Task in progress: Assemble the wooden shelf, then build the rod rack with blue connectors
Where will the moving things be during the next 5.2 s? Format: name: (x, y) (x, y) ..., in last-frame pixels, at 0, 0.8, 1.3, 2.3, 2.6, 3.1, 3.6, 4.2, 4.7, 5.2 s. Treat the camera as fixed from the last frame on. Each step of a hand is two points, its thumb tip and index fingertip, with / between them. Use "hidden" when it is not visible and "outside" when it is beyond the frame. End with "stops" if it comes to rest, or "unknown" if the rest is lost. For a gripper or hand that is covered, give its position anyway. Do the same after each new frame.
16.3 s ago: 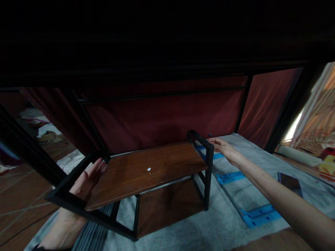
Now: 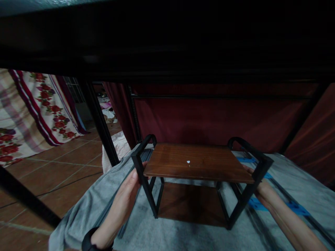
two-tier wooden shelf with black metal frame: (192, 175) (196, 176) (196, 176) (196, 176) (196, 176) (193, 177) (196, 176) (199, 179) (194, 177) (190, 176)
left hand: (136, 172)/(143, 163) (142, 182)/(140, 166) (153, 189)/(146, 171) (149, 212)/(147, 190) (155, 208)/(153, 192) (155, 207)/(157, 206) (157, 206)/(159, 196) (158, 211)/(160, 203) (156, 210)/(159, 203) (156, 210)/(158, 201)

